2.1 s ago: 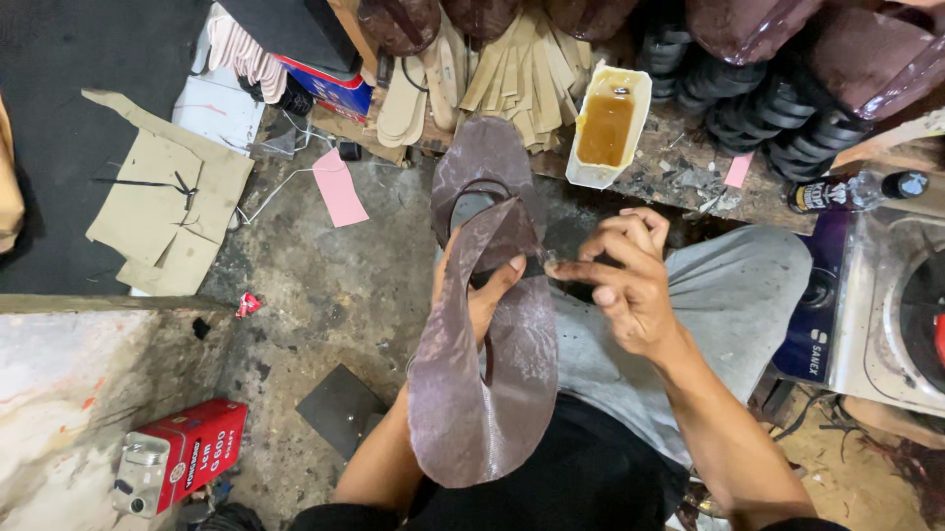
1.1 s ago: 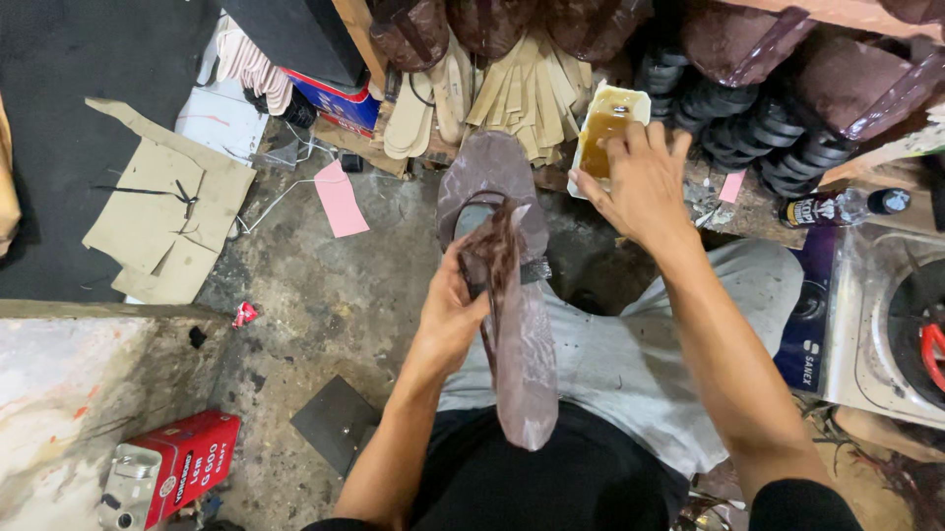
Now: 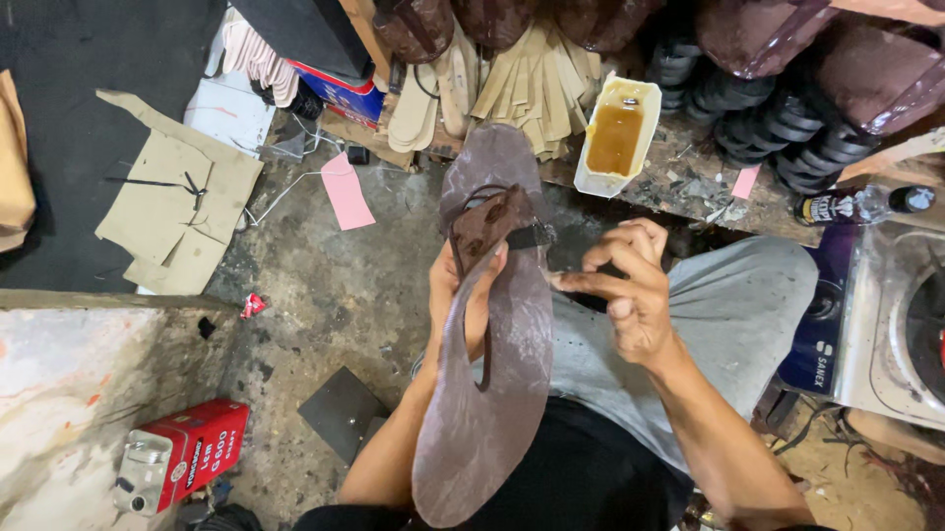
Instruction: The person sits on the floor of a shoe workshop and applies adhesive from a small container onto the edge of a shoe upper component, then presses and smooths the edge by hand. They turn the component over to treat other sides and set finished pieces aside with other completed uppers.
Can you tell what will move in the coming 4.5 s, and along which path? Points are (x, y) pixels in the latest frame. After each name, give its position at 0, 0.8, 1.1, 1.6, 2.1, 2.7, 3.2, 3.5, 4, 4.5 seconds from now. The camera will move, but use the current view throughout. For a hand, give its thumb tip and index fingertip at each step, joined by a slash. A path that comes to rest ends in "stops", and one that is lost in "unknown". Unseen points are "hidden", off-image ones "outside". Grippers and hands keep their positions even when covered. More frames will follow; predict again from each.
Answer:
brown shoe upper with black tab: (487, 361) (433, 377) (478, 325) (523, 322) (519, 316) (520, 278) (499, 318) (494, 315) (525, 323) (521, 323)
left hand: (503, 255)/(498, 227) (487, 267)/(472, 247) (493, 271)/(489, 250) (536, 291)/(525, 245) (529, 285)/(516, 237) (520, 259)/(505, 215) (527, 277)/(519, 226) (519, 282)/(502, 221) (565, 300)/(551, 215) (561, 295)/(541, 203)
right hand: (613, 303)/(559, 275) (564, 171)/(615, 142) (595, 178)/(621, 172) (668, 296)/(577, 254) (656, 323)/(569, 286) (559, 314)/(602, 196) (579, 168)/(620, 152) (585, 164)/(618, 159) (700, 244)/(587, 218) (696, 288)/(594, 247)

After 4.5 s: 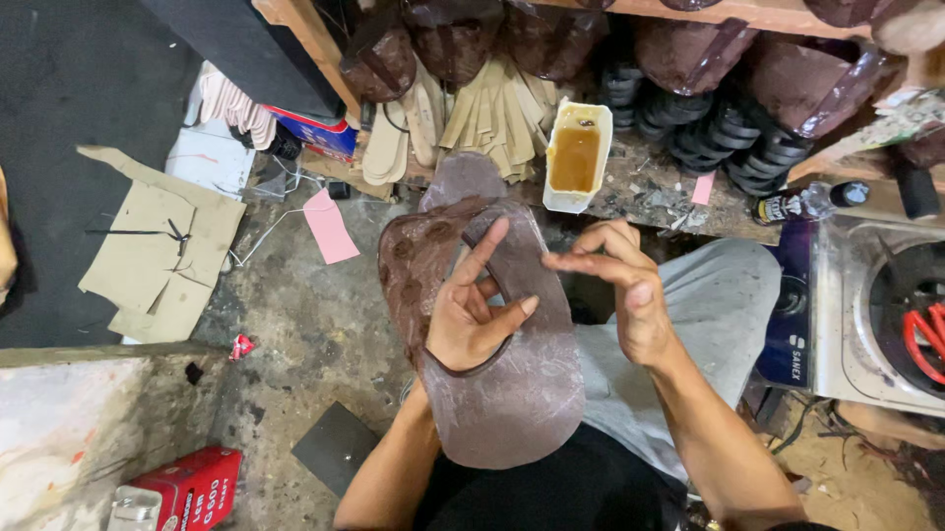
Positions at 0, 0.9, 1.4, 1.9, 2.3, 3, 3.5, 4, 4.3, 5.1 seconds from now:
brown shoe upper with black tab: (495, 339) (479, 347) (476, 356) (488, 363) (478, 360) (446, 328) (466, 300) (465, 299) (484, 306) (438, 312)
left hand: (530, 309)/(504, 224) (510, 293)/(518, 266) (529, 297)/(537, 302) (529, 295)/(544, 288) (512, 283)/(527, 276) (485, 312)/(498, 299) (515, 307)/(528, 288) (517, 309)/(533, 284) (525, 319)/(546, 292) (499, 298)/(512, 277)
right hand: (645, 291)/(557, 261) (557, 311)/(593, 226) (641, 307)/(564, 273) (642, 308)/(565, 259) (636, 319)/(559, 265) (524, 193)/(571, 170) (671, 235)/(578, 247) (717, 270)/(581, 286) (705, 280)/(579, 274) (684, 282)/(571, 272)

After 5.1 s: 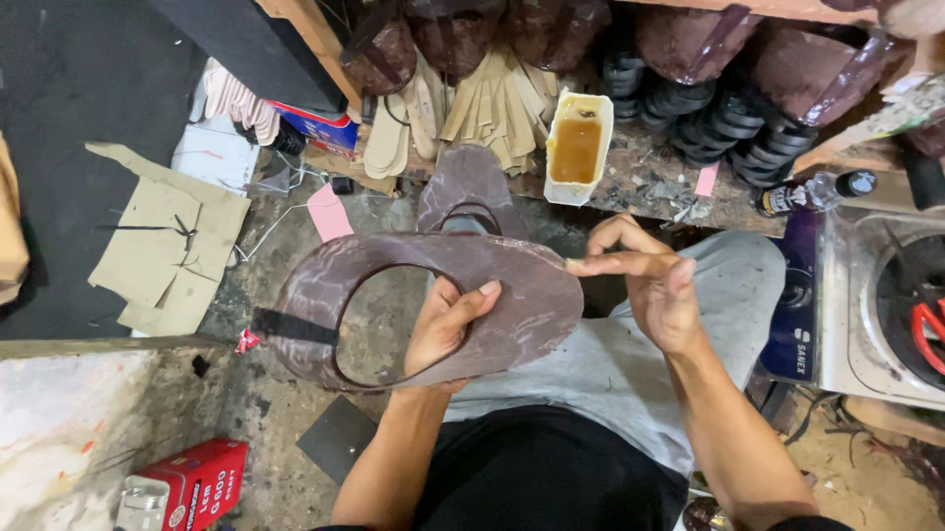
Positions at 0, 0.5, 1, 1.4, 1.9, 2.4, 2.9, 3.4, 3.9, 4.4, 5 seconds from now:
brown shoe upper with black tab: (436, 302) (464, 340) (449, 336) (441, 324) (428, 333) (472, 328) (450, 321) (467, 303) (426, 309) (462, 305) (453, 310)
left hand: (497, 288)/(511, 268) (503, 298)/(520, 298) (488, 294)/(512, 296) (469, 277)/(480, 265) (455, 294)/(471, 292) (506, 286)/(520, 276) (482, 278)/(491, 262) (510, 297)/(514, 274) (484, 283)/(497, 285) (520, 292)/(526, 278) (518, 284)/(527, 274)
right hand: (681, 270)/(570, 262) (594, 260)/(563, 233) (597, 263)/(560, 246) (592, 247)/(563, 220) (532, 181)/(579, 160) (683, 274)/(570, 254) (650, 325)/(561, 287) (513, 261)/(540, 147) (529, 174)/(579, 163) (678, 250)/(565, 236) (671, 291)/(563, 278)

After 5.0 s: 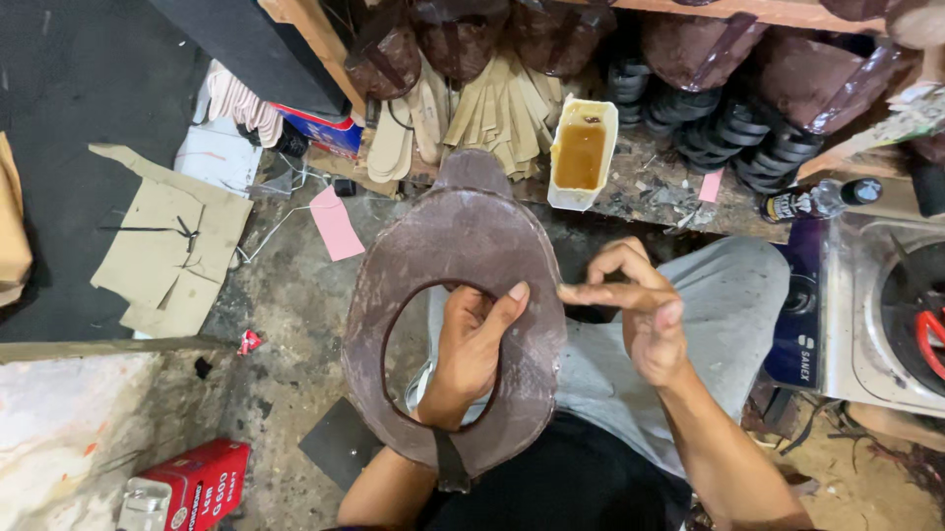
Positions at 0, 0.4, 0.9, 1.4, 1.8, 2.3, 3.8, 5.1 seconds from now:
brown shoe upper with black tab: (458, 317) (454, 301) (482, 313) (477, 304) (469, 294) (548, 254) (744, 485) (761, 457)
brown shoe upper with black tab: (472, 170) (472, 170) (472, 170) (472, 170) (472, 170) hidden (512, 241) (513, 265)
left hand: (522, 291)/(532, 281) (512, 285)/(514, 262) (517, 282)/(513, 319) (516, 268)/(502, 313) (496, 256)/(490, 282) (558, 256)/(553, 250) (480, 287)/(485, 254) (481, 285)/(470, 267)
right hand: (677, 302)/(568, 286) (667, 334)/(573, 306) (610, 327)/(558, 280) (603, 361)/(558, 305) (620, 371)/(562, 322) (592, 357)/(721, 295) (696, 513)/outside (702, 463)/(789, 513)

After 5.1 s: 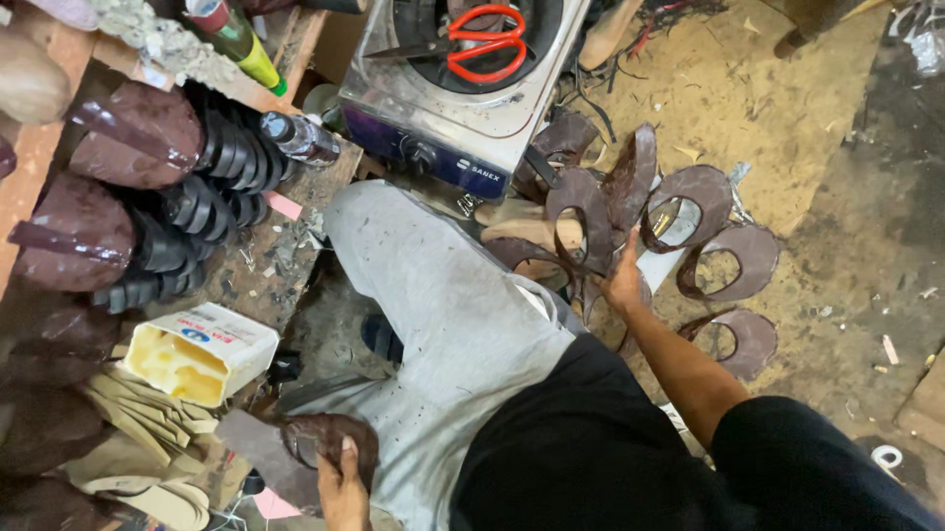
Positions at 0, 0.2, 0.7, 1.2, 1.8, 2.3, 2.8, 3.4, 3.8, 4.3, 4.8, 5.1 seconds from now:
brown shoe upper with black tab: (300, 453) (339, 442) (346, 449) (340, 492) (261, 426) (349, 421) (281, 515) outside outside outside outside outside
brown shoe upper with black tab: hidden hidden hidden hidden outside (178, 530) outside stops
left hand: (343, 441)/(332, 433) (363, 450)/(368, 445) (428, 453)/(422, 450) (332, 527)/(325, 513) outside/(284, 498) (238, 515)/(232, 523) (369, 463)/(357, 436) outside/(339, 484) (330, 515)/(316, 497) outside/(258, 515) (255, 525)/(246, 491) (253, 529)/(253, 495)
right hand: (575, 269)/(638, 207) (596, 256)/(652, 203) (372, 331)/(342, 290) (358, 411)/(302, 361) (314, 378)/(315, 283) (370, 343)/(359, 272) (278, 463)/(181, 392) outside/(127, 525) (224, 438)/(216, 369) (199, 426)/(200, 389) outside/(184, 527) outside/(212, 519)

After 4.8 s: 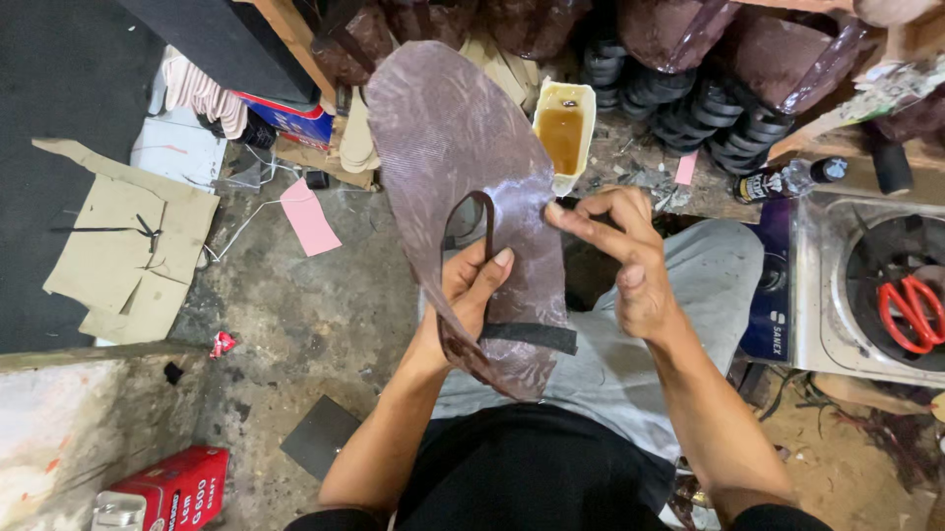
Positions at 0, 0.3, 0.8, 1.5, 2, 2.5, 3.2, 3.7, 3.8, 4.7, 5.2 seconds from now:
brown shoe upper with black tab: (470, 214) (469, 219) (465, 210) (402, 231) (466, 245) (470, 241) (438, 312) (483, 337) (480, 334) (401, 327) (397, 358)
left hand: (508, 257)/(528, 237) (503, 255)/(523, 244) (513, 257)/(534, 241) (473, 253)/(485, 246) (474, 233)/(464, 197) (470, 221)/(452, 182) (539, 253)/(534, 216) (532, 243)/(535, 200) (524, 240)/(525, 201) (487, 246)/(475, 213) (478, 232)/(479, 216)
right hand: (634, 274)/(557, 214) (626, 294)/(563, 234) (618, 294)/(564, 225) (519, 177)/(568, 170) (636, 248)/(548, 219) (618, 278)/(558, 257) (608, 248)/(575, 211) (606, 260)/(567, 241) (599, 250)/(564, 233) (522, 182)/(556, 153) (587, 192)/(554, 196)

